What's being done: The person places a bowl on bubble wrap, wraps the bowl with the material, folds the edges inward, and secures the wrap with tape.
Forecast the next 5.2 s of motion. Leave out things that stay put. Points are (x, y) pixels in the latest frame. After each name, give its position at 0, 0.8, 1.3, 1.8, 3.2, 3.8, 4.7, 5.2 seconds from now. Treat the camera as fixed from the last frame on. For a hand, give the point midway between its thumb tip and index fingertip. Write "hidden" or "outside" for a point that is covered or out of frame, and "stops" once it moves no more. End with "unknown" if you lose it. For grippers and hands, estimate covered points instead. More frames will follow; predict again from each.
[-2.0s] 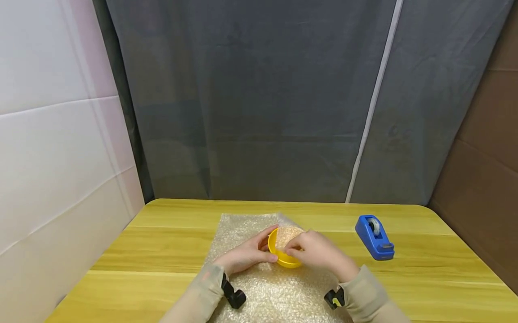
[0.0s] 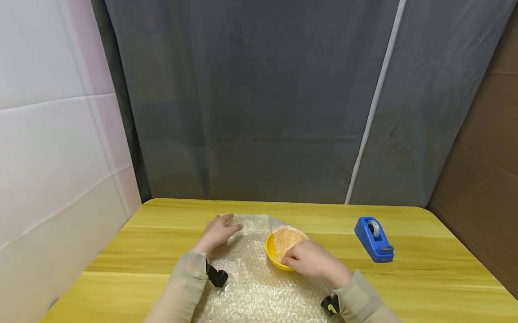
clear bubble wrap sheet: (272, 277) (273, 277) (273, 277) (276, 277) (281, 282) (281, 281) (271, 284) (272, 283)
left hand: (226, 219) (238, 215) (257, 221) (267, 234) (282, 272) (280, 264) (213, 261) (223, 266)
right hand: (273, 264) (273, 264) (272, 264) (274, 263) (270, 271) (275, 282) (271, 272) (271, 271)

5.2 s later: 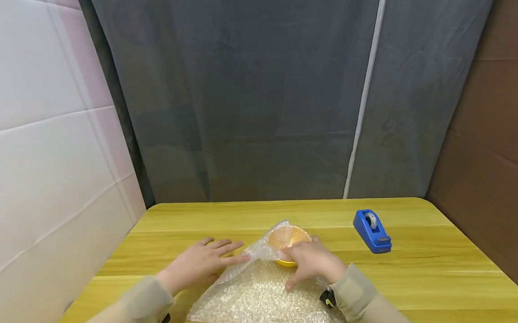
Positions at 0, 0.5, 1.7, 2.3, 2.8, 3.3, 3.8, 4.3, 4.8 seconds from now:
clear bubble wrap sheet: (273, 278) (277, 278) (291, 267) (297, 266) (300, 272) (293, 265) stops
left hand: (225, 263) (233, 267) (251, 229) (264, 236) (273, 249) (279, 246) (252, 234) (269, 238) (274, 252)
right hand: (271, 267) (271, 267) (273, 260) (289, 254) (280, 253) (275, 267) stops

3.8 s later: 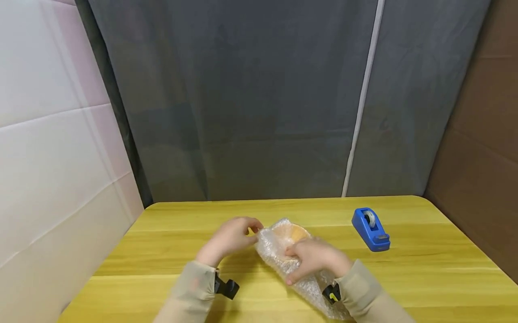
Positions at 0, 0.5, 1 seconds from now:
left hand: (251, 233) (268, 237) (273, 251)

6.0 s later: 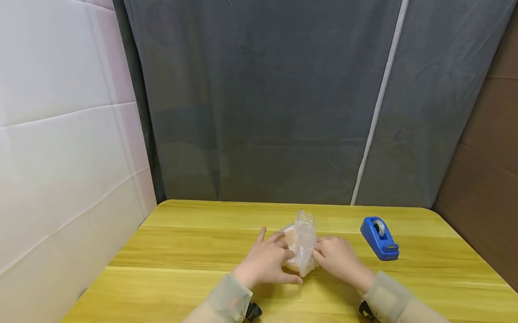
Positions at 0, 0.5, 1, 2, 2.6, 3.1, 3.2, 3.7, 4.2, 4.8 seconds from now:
yellow plastic bowl: (298, 247) (298, 247) (298, 246) (299, 246) (297, 244) (292, 237) stops
clear bubble wrap sheet: (300, 246) (299, 244) (300, 244) (300, 246) (297, 244) (293, 238) stops
left hand: (287, 268) (285, 261) (284, 258) (291, 247) (288, 253) (284, 248) (284, 252) (288, 251) (286, 254) (285, 254)
right hand: (303, 253) (302, 251) (295, 244) (288, 266) (291, 265) (285, 248) (285, 248) (289, 248) stops

